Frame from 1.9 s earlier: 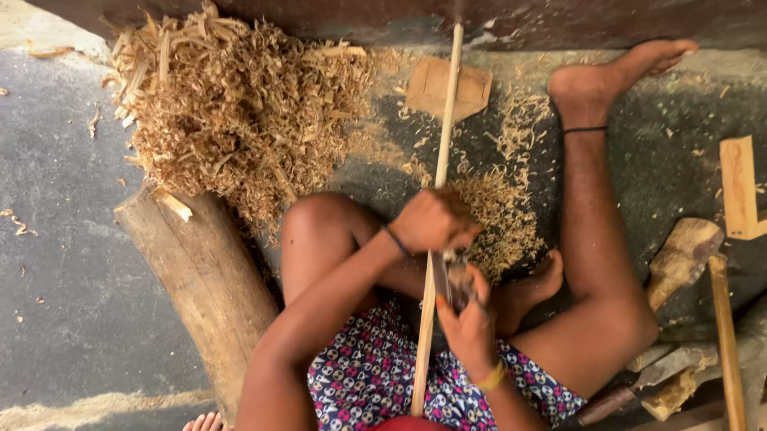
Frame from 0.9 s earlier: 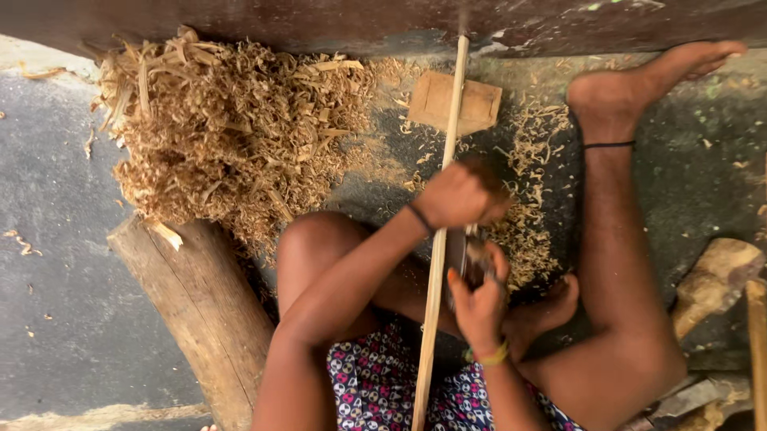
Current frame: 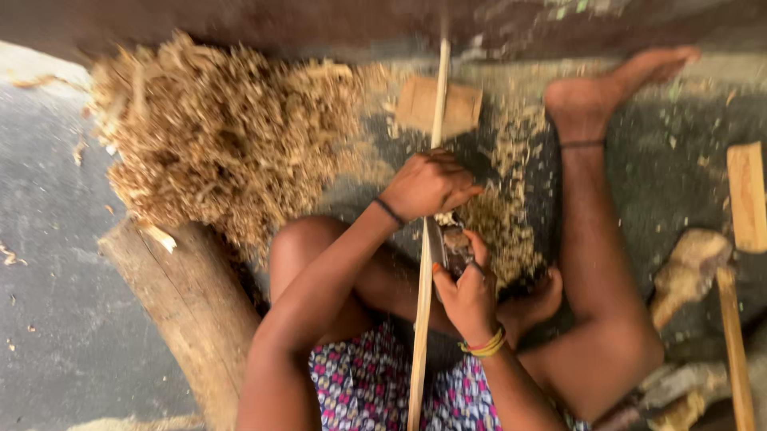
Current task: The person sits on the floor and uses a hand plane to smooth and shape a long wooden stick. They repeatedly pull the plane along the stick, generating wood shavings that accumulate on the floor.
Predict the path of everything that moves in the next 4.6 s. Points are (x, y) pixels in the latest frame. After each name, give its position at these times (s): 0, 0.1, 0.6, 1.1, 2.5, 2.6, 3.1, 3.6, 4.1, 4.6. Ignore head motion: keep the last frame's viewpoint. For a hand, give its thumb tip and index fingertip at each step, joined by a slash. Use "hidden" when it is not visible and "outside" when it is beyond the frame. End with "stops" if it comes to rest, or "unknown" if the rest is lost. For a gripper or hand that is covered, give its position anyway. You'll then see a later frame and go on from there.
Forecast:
hand plane: (451, 237) (459, 196) (453, 252) (454, 130) (504, 316) (503, 315) (510, 323) (520, 326) (525, 326) (523, 310)
left hand: (470, 192)/(456, 189) (486, 139)/(485, 141) (482, 201)/(483, 196) (478, 82)/(480, 79) (521, 309)/(517, 293) (525, 314)/(516, 294) (505, 313)/(505, 297) (506, 297)/(506, 275) (509, 318)/(512, 312) (526, 330)/(518, 305)
right hand: (437, 265)/(465, 232) (446, 223)/(478, 188) (439, 278)/(463, 251) (448, 167)/(474, 129) (529, 350)/(492, 318) (522, 334)/(479, 319) (529, 341)/(471, 337) (542, 347)/(479, 339) (545, 348)/(483, 341) (535, 333)/(485, 323)

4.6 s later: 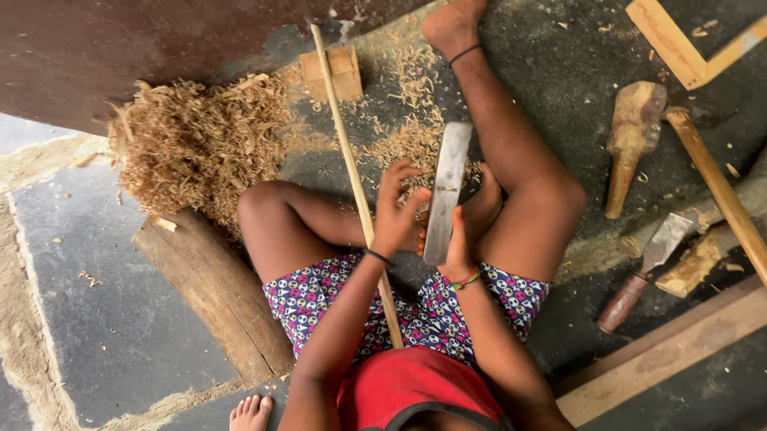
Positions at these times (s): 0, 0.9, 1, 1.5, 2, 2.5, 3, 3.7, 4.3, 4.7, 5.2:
hand plane: (447, 193) (431, 196) (430, 196) (430, 194) (438, 188) (429, 197) (440, 194) (435, 198) (433, 198) (440, 192) (439, 194)
left hand: (425, 190)/(416, 175) (428, 198)/(426, 192) (426, 199)/(424, 193) (392, 187)/(388, 179) (443, 226)/(432, 206) (413, 218)/(406, 196) (397, 209)/(389, 204) (405, 198)/(403, 196) (408, 191)/(391, 177) (382, 188)/(369, 194) (351, 174)/(311, 153)
right hand: (462, 207)/(424, 217) (443, 210)/(423, 212) (442, 211)/(424, 211) (441, 211)/(422, 220) (446, 215)/(430, 209) (439, 215)/(420, 219) (451, 211)/(424, 222) (447, 213)/(421, 223) (444, 214)/(420, 223) (451, 208)/(425, 218) (450, 212)/(427, 224)

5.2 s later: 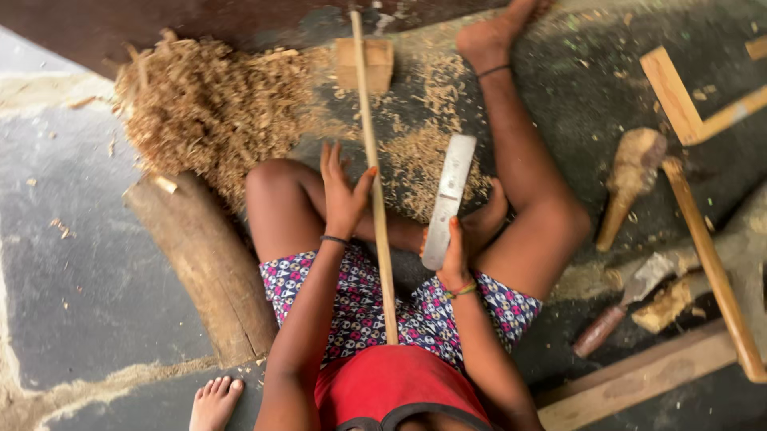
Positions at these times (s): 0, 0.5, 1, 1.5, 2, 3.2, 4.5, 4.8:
hand plane: (448, 201) (442, 200) (437, 199) (394, 196) (390, 214) (383, 221) (373, 130) (369, 137)
left hand: (372, 167)/(336, 138) (381, 195)/(388, 200) (386, 198)/(383, 206) (386, 169)/(365, 138) (395, 168)/(397, 165) (394, 174)/(386, 173) (380, 87)/(376, 89) (379, 88)/(374, 94)
right hand: (458, 220)/(431, 228) (452, 217)/(426, 230) (424, 230)/(430, 215) (389, 232)/(421, 211) (388, 248)/(412, 221) (381, 255)/(401, 220) (370, 159)/(383, 118) (366, 168)/(380, 129)

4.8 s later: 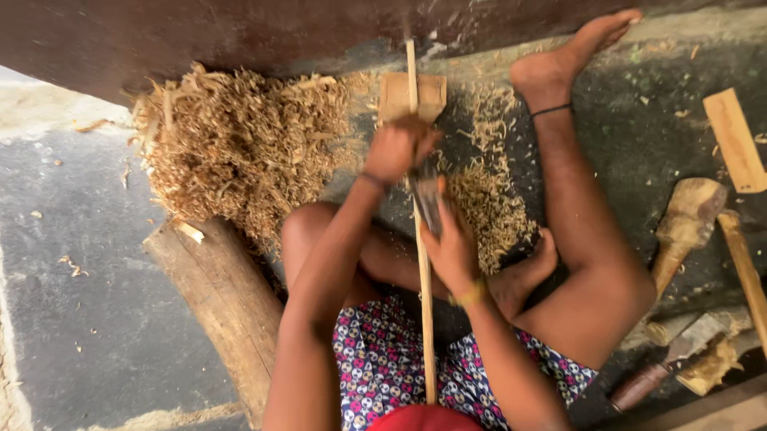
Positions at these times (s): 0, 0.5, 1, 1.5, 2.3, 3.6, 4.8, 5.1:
hand plane: (425, 189) (434, 245) (444, 186) (436, 223) (440, 259) (431, 152) (430, 135) (428, 247)
left hand: (438, 134)/(429, 137) (439, 202)/(441, 196) (458, 129)/(447, 135) (441, 176)/(443, 177) (449, 210)/(437, 210) (432, 97)/(429, 99) (428, 79)/(424, 79) (430, 190)/(427, 190)
right hand: (422, 227)/(441, 185) (430, 276)/(451, 240) (440, 216)/(470, 175) (434, 257)/(454, 222) (437, 289)/(458, 255) (435, 187)/(447, 149) (432, 169)/(439, 141) (428, 273)/(439, 239)

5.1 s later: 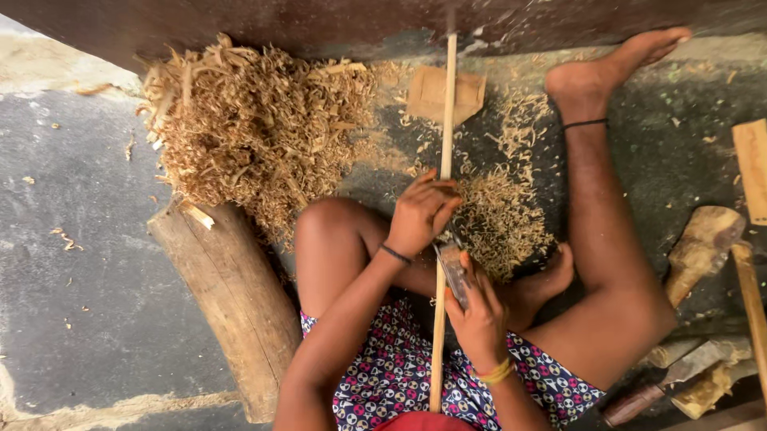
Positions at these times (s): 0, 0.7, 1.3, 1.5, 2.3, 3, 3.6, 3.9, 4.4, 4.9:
hand plane: (451, 259) (469, 121) (516, 251) (512, 271) (500, 282) (525, 290) (513, 283) (498, 268) (525, 263) (507, 272)
long thin wooden stick: (443, 223) (443, 223) (443, 223) (443, 223) (443, 223) (443, 223) (443, 223) (443, 223) (439, 234) (441, 242)
left hand: (459, 200)/(454, 199) (457, 75)/(446, 55) (485, 217)/(488, 194) (523, 246)/(521, 222) (498, 271)/(490, 234) (516, 272)/(515, 255) (518, 285)/(500, 256) (482, 287)/(449, 255) (450, 298)/(449, 286) (468, 306)/(442, 286)
right hand: (448, 285)/(464, 252) (470, 155)/(492, 116) (549, 294)/(520, 279) (539, 309)/(503, 289) (525, 301)/(473, 303) (545, 310)/(486, 305) (533, 309)/(482, 298) (508, 300)/(479, 284) (515, 286)/(500, 277) (485, 300)/(492, 285)

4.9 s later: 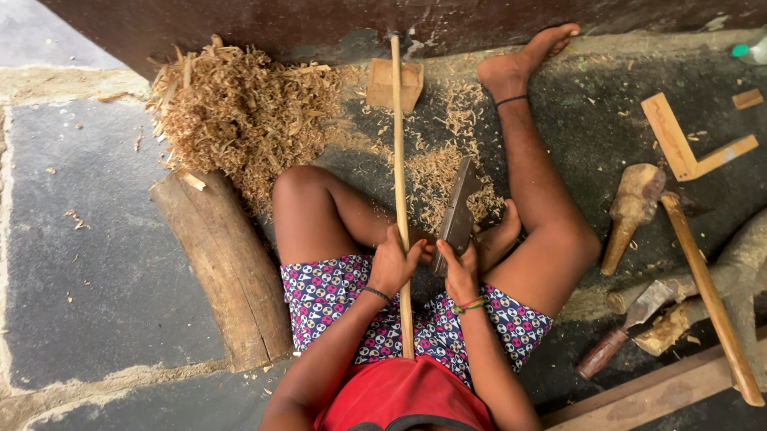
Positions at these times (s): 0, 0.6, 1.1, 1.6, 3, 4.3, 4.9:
hand plane: (457, 215) (436, 219) (415, 233) (414, 220) (422, 244) (412, 186) (426, 241)
long thin wooden stick: (400, 198) (399, 173) stops
left hand: (422, 240)/(400, 228) (426, 207)/(408, 177) (423, 192)/(417, 188) (426, 181)/(422, 179) (430, 205)/(420, 207) (412, 146)/(406, 146) (432, 202)/(424, 201)
right hand: (440, 242)/(447, 231) (431, 258)/(452, 239) (408, 258)/(433, 225) (407, 240)/(430, 209) (419, 268)/(440, 238) (411, 214)/(422, 189) (421, 264)/(443, 232)

